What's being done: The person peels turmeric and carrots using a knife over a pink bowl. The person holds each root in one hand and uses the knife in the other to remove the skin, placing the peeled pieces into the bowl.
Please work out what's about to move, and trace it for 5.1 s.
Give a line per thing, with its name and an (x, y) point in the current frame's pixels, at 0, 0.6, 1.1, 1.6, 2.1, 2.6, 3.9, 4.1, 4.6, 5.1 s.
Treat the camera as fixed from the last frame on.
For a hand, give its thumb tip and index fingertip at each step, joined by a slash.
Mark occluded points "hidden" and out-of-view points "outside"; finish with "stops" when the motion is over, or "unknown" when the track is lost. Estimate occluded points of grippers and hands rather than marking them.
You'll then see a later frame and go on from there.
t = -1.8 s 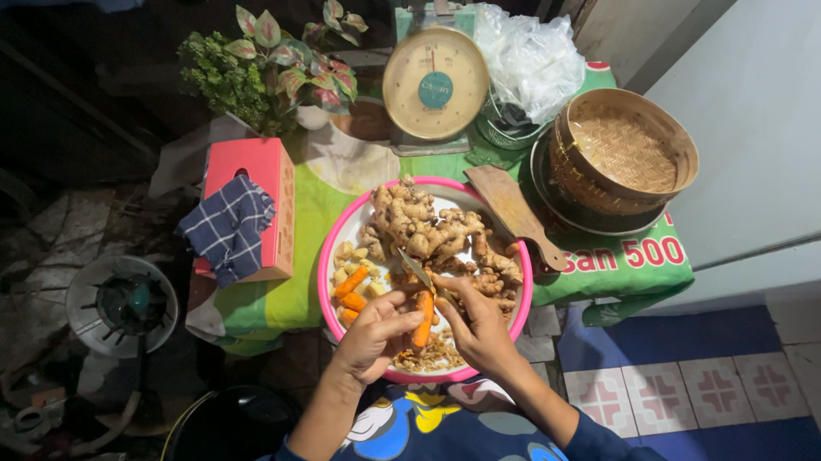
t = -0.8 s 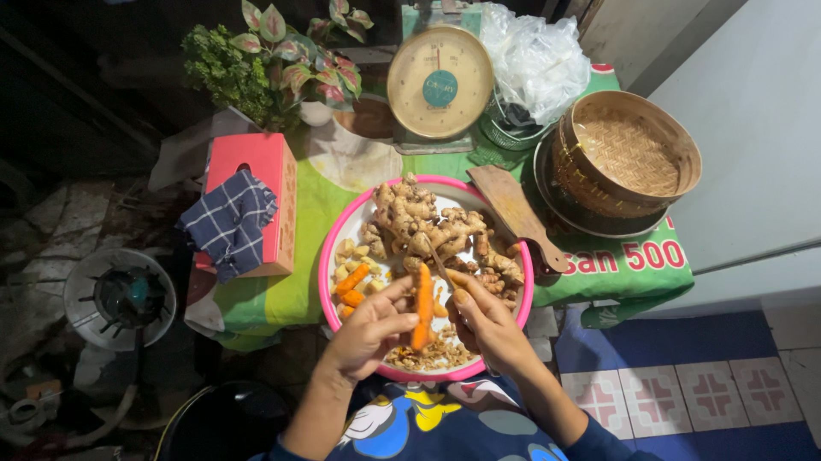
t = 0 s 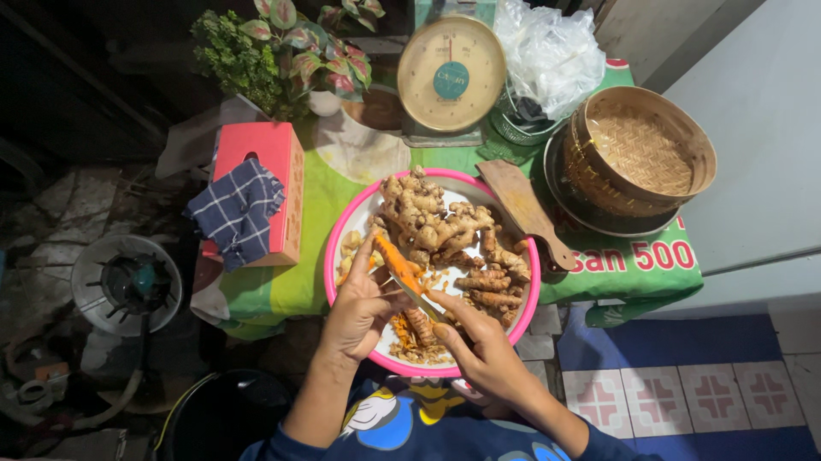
small kitchen knife: (437, 316) (439, 311) (437, 318) (437, 315) (440, 311) (444, 303) (451, 299) (468, 306) (447, 299) (435, 313)
long orange turmeric root: (399, 268) (407, 266) (399, 263) (403, 265) (411, 270) (410, 278) (427, 289) (413, 287) stops
left hand: (403, 305)/(377, 230) (414, 304)/(386, 231) (412, 300)/(376, 221) (409, 303)/(380, 231) (422, 313)/(395, 238) (410, 301)/(392, 238) (421, 310)/(415, 249) (412, 297)/(403, 245) (408, 297)/(410, 261) (414, 306)/(405, 254)
right hand: (438, 330)/(430, 294) (441, 325)/(433, 294) (441, 329)/(431, 290) (442, 329)/(430, 291) (443, 322)/(436, 295) (453, 316)/(434, 288) (459, 303)/(446, 280) (473, 283)/(454, 292) (452, 310)/(438, 287) (439, 326)/(429, 290)

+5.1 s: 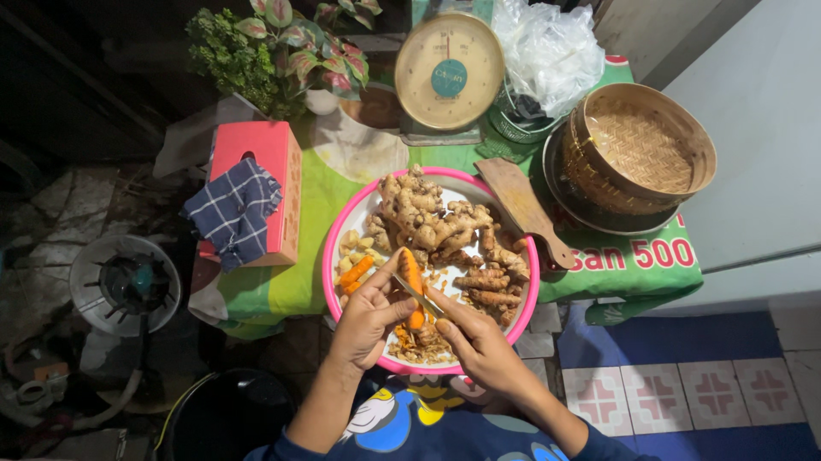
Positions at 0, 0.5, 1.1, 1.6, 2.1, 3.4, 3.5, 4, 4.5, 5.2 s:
small kitchen knife: (435, 310) (438, 300) (441, 303) (441, 298) (440, 289) (439, 301) (436, 314) (429, 322) (432, 310) (432, 313)
long orange turmeric root: (413, 288) (423, 295) (423, 293) (428, 297) (430, 304) (399, 274) (396, 272) (396, 272) (402, 273) (404, 272)
left hand: (414, 303)/(405, 251) (421, 306)/(419, 263) (422, 305)/(424, 262) (426, 306)/(430, 268) (428, 312)/(437, 272) (393, 281)/(392, 243) (389, 279)/(384, 243) (390, 278)/(377, 243) (398, 286)/(382, 250) (398, 289)/(381, 245)
right hand: (439, 324)/(429, 287) (441, 312)/(436, 280) (444, 314)/(436, 277) (445, 308)/(439, 275) (448, 305)/(440, 275) (450, 314)/(432, 293) (441, 325)/(431, 294) (430, 338)/(424, 296) (435, 325)/(430, 290) (437, 327)/(431, 290)

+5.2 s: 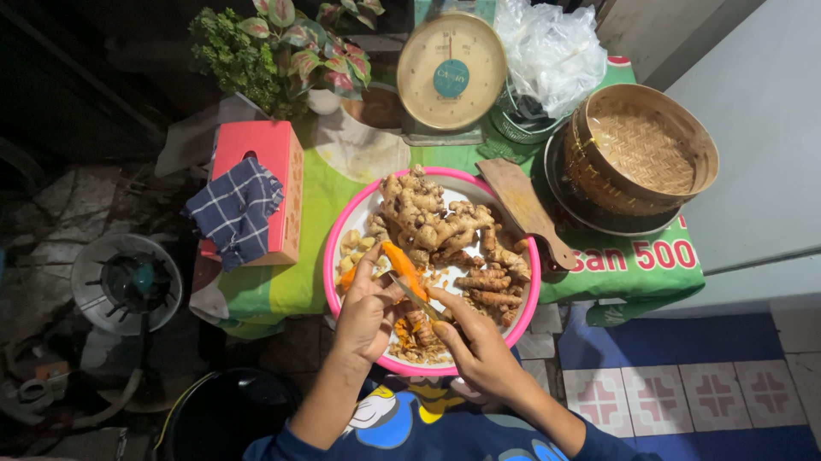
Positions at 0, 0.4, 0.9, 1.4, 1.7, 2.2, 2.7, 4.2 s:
small kitchen knife: (432, 312) (436, 306) (432, 310) (433, 309) (433, 309) (453, 302) (437, 313) (448, 301)
long orange turmeric root: (404, 271) (416, 278) (417, 284) (420, 291) (420, 291) (419, 291) (416, 288) (413, 286)
left hand: (399, 289)/(382, 244) (414, 291)/(402, 244) (412, 299)/(405, 254) (415, 299)/(412, 259) (415, 298)/(414, 259) (411, 294)/(412, 255) (409, 305)/(407, 251) (407, 295)/(400, 251)
right hand: (437, 327)/(432, 290) (442, 321)/(434, 296) (438, 323)/(433, 295) (436, 320)/(433, 297) (439, 318)/(438, 298) (459, 302)/(442, 305) (441, 326)/(436, 285) (455, 303)/(444, 307)

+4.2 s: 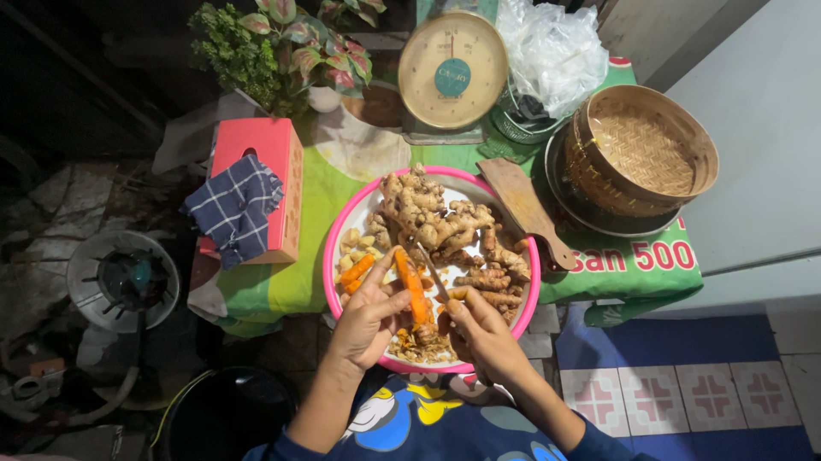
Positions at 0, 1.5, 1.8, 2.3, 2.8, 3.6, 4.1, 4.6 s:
small kitchen knife: (446, 301) (429, 319) (432, 309) (428, 313) (431, 311) (448, 303) (435, 315) (436, 304)
long orange turmeric root: (412, 286) (407, 281) (418, 287) (413, 287) (419, 295) (420, 295) (417, 300) (421, 305)
left hand: (405, 295)/(399, 250) (395, 295)/(389, 252) (409, 297)/(408, 254) (408, 300)/(404, 254) (410, 310)/(409, 262) (415, 299)/(411, 250) (410, 311)/(411, 259) (417, 304)/(422, 264)
right hand: (453, 302)/(443, 307) (436, 333)/(427, 299) (438, 324)/(434, 295) (435, 327)/(431, 295) (437, 323)/(435, 290) (454, 306)/(435, 293) (438, 327)/(432, 289) (441, 316)/(435, 280)

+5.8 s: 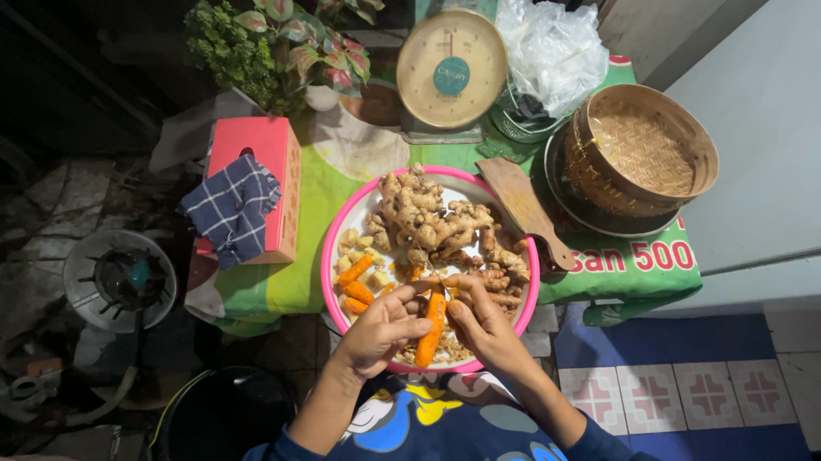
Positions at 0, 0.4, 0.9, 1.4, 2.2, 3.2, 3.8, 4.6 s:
small kitchen knife: (448, 297) (444, 297) (449, 295) (465, 284) (454, 296) (440, 309) (425, 293) (450, 284)
long orange turmeric root: (431, 328) (418, 303) (408, 286) (415, 283) (410, 297) (422, 294) stops
left hand: (426, 324)/(440, 285) (413, 300)/(417, 269) (402, 282)/(409, 255) (406, 286)/(415, 257) (408, 304)/(407, 264) (415, 311)/(413, 255) (413, 291)/(410, 258) (414, 296)/(415, 257)
right hand: (453, 304)/(446, 285) (455, 304)/(441, 294) (446, 314)/(448, 278) (454, 304)/(450, 287) (463, 311)/(450, 278) (446, 328)/(441, 288) (433, 309)/(430, 280) (458, 284)/(440, 282)

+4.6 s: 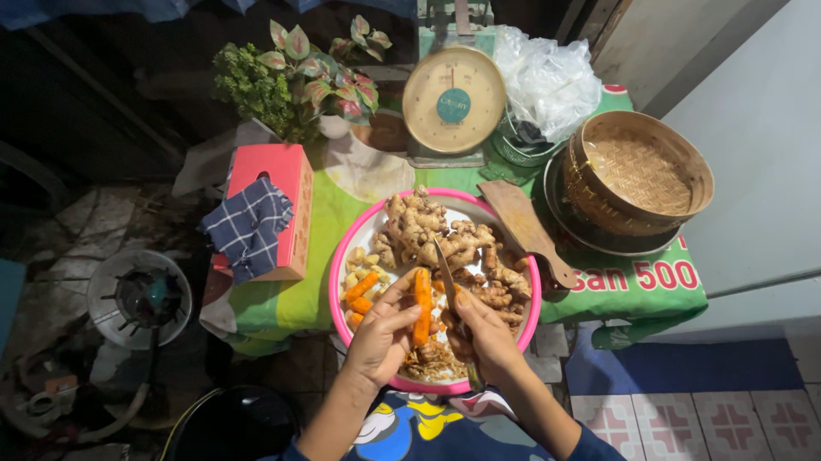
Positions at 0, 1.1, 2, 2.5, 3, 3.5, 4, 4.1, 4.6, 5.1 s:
small kitchen knife: (452, 300) (429, 301) (472, 271) (465, 279) (438, 280) (424, 281) (439, 281) (450, 278) (432, 281) (438, 285)
long orange turmeric root: (422, 307) (417, 318) (420, 279) (412, 275) (412, 283) (414, 291) (420, 295) stops
left hand: (417, 310)/(419, 273) (418, 309)/(416, 289) (421, 276)/(422, 250) (412, 269)/(414, 251) (412, 276)/(415, 253) (416, 279)/(419, 266) (426, 285)/(429, 272) (422, 286)/(424, 270) (423, 285)/(427, 275) (423, 285)/(423, 265)
right hand: (459, 299)/(442, 298) (437, 318)/(435, 292) (455, 271)/(449, 271) (450, 289)/(446, 280) (440, 287)/(441, 263) (427, 295)/(429, 266) (445, 285)/(438, 266) (453, 282)/(443, 270) (438, 292)/(438, 272) (437, 291)/(439, 265)

